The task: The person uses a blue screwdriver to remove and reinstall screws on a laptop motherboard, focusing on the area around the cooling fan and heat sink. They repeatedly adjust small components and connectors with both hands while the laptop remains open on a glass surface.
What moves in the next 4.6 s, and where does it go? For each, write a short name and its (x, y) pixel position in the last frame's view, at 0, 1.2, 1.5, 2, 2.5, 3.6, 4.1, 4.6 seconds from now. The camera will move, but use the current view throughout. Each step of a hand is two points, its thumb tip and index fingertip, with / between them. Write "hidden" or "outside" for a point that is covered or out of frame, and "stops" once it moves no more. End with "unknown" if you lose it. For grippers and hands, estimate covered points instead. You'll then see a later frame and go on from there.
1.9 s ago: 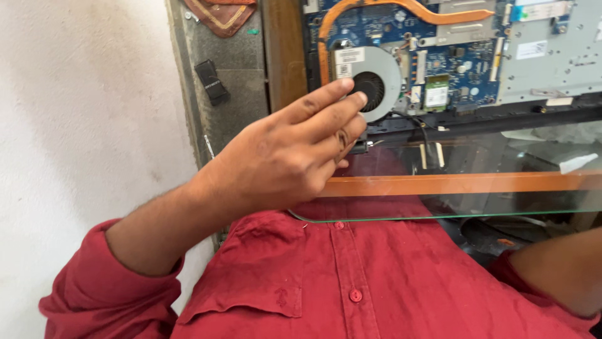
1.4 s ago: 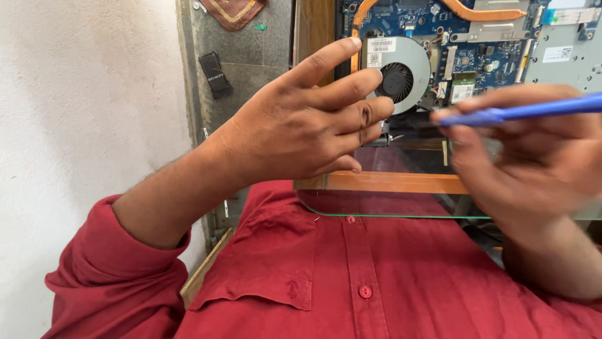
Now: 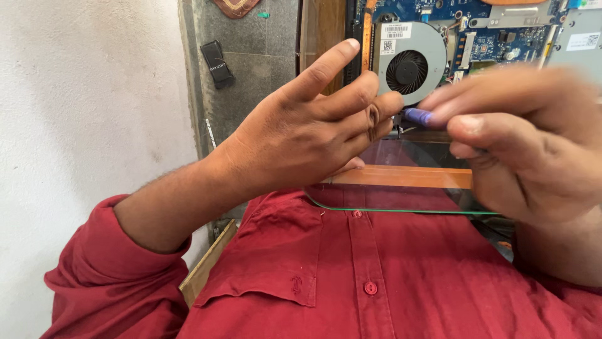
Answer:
blue screwdriver: (425, 118) (439, 126) (449, 131) (456, 124) (455, 122) (453, 126) (457, 118) (451, 121)
left hand: (358, 142)/(371, 103) (361, 151)/(378, 107) (362, 157)/(375, 112) (358, 166)/(392, 111) (357, 166)/(389, 112) (378, 153)/(389, 112) (368, 138)/(370, 122) (370, 133)/(366, 126)
right hand: (440, 138)/(456, 126) (431, 147)/(456, 151) (446, 152)/(461, 158) (420, 111)/(426, 120) (432, 138)/(438, 118) (414, 131)/(456, 127) (421, 129)/(473, 125) (408, 137)/(444, 141)

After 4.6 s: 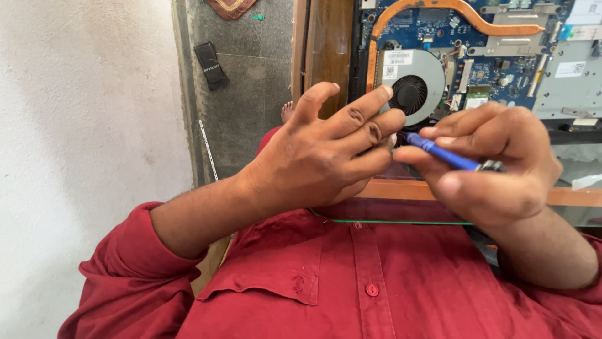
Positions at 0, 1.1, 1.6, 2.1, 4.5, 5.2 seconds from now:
blue screwdriver: (446, 154) (479, 37) (445, 13) (449, 15) hidden hidden
black display cable with connector: hidden (453, 136) (453, 136) (453, 136) (453, 136) (430, 124)
left hand: (370, 155)/(367, 149) (382, 142)/(366, 150) (381, 142)/(365, 152) (392, 159)/(373, 152) (396, 181)/(400, 167) (445, 124)/(453, 84)
right hand: (406, 164)/(440, 175) (444, 47)/(548, 20) (450, 33)/outside (440, 34)/(467, 2) (579, 129)/(588, 122) (457, 135)/(462, 127)

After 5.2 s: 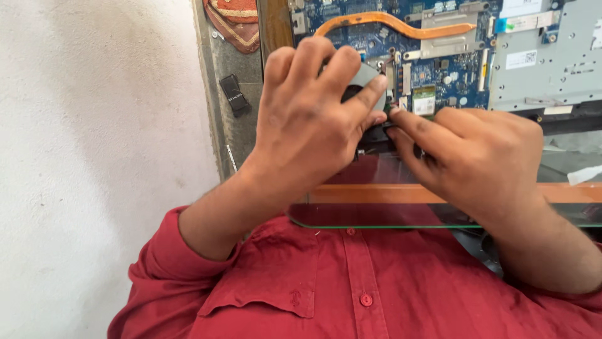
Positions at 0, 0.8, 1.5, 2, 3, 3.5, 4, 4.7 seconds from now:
blue screwdriver: hidden (457, 155) (439, 151) (446, 148) hidden hidden hidden (379, 176)
black display cable with connector: (391, 122) (418, 128) (399, 121) (403, 117) (430, 123) stops
left hand: (379, 119)/(379, 80) (309, 97)/(306, 79) (338, 122)/(309, 61) (320, 134)/(296, 61) (287, 121)/(288, 77) (300, 143)/(286, 87) (317, 140)/(298, 81) (314, 137)/(302, 76)
right hand: (400, 129)/(400, 121) (418, 134)/(424, 117) (401, 130)/(403, 111) (407, 131)/(409, 111) (474, 120)/(481, 106) (504, 111)/(493, 106) (357, 161)/(356, 131) (354, 154)/(352, 135)

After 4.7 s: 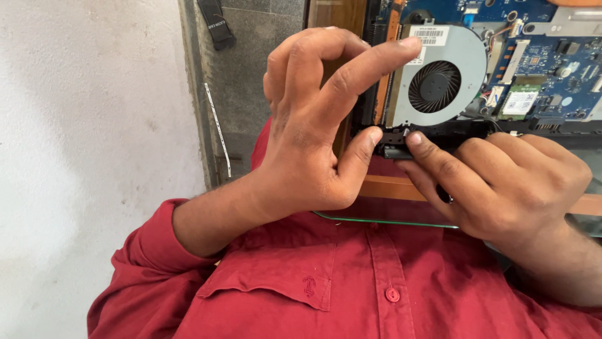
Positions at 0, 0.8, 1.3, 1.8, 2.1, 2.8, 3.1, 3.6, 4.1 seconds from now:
blue screwdriver: (444, 194) (432, 206) (429, 218) (424, 227) (426, 233) (436, 234) (471, 199) outside (538, 36)
left hand: (371, 136)/(397, 64) (363, 138)/(386, 74) (376, 142)/(403, 103) (378, 142)/(385, 110) (379, 145)/(381, 123) (382, 152)/(385, 118) (386, 171)/(406, 155) (392, 156)/(408, 156) (385, 146)/(404, 145)
right hand: (412, 160)/(416, 138) (419, 163)/(415, 140) (409, 181)/(418, 155) (408, 188)/(418, 169) (411, 198)/(422, 180) (417, 200)/(431, 189) outside/(601, 199) outside (549, 41)/outside

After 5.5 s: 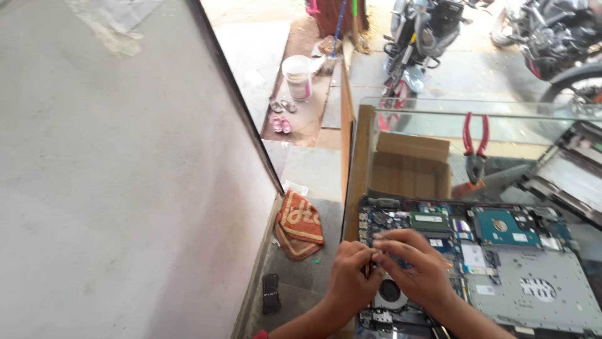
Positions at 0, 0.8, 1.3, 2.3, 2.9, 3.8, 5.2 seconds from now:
blue screwdriver: hidden hidden hidden (417, 247) (433, 314) (410, 328) (408, 331)
silver laptop cooling fan: (390, 290) (390, 290) (390, 290) (390, 290) (385, 265) (381, 258) (381, 258)
black display cable with connector: (437, 334) (437, 334) (437, 334) (437, 334) (415, 322) outside outside
left hand: (380, 267)/(378, 256) (369, 270)/(373, 261) (367, 325)/(354, 238) (372, 314)/(355, 229) (368, 289)/(356, 239) (363, 322)/(366, 305) (365, 317)/(364, 308)
right hand: (387, 253)/(382, 240) (372, 265)/(375, 251) (371, 267)/(368, 255) (415, 249)/(434, 231) (413, 306)/(410, 289) (394, 322)/(401, 319) (393, 323)/(393, 315)

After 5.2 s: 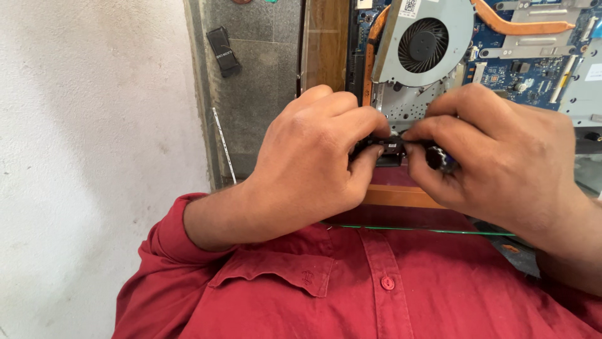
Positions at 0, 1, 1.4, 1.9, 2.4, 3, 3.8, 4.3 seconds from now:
blue screwdriver: (440, 158) (505, 70) (502, 107) (497, 118) (483, 130) (499, 113) (490, 122) (491, 124)
silver laptop cooling fan: (426, 38) (426, 38) (427, 74) (421, 94) (420, 89) (429, 80) (423, 90) (423, 92)
black display cable with connector: (403, 140) (425, 155) (426, 152) (426, 151) (423, 149) (438, 147) (429, 155) (428, 155)
left hand: (375, 148)/(376, 136) (367, 149)/(387, 143) (366, 148)/(384, 143) (362, 156)/(388, 140) (364, 150)/(387, 136) (364, 146)/(390, 127) (371, 167)/(374, 151) (366, 165)/(374, 148)
right hand: (416, 145)/(419, 137) (423, 95)/outside (425, 111)/(441, 10) (424, 133)/(434, 77) (423, 133)/(428, 94) (432, 126)/(442, 70) (425, 130)/(437, 79) (428, 135)/(433, 89)

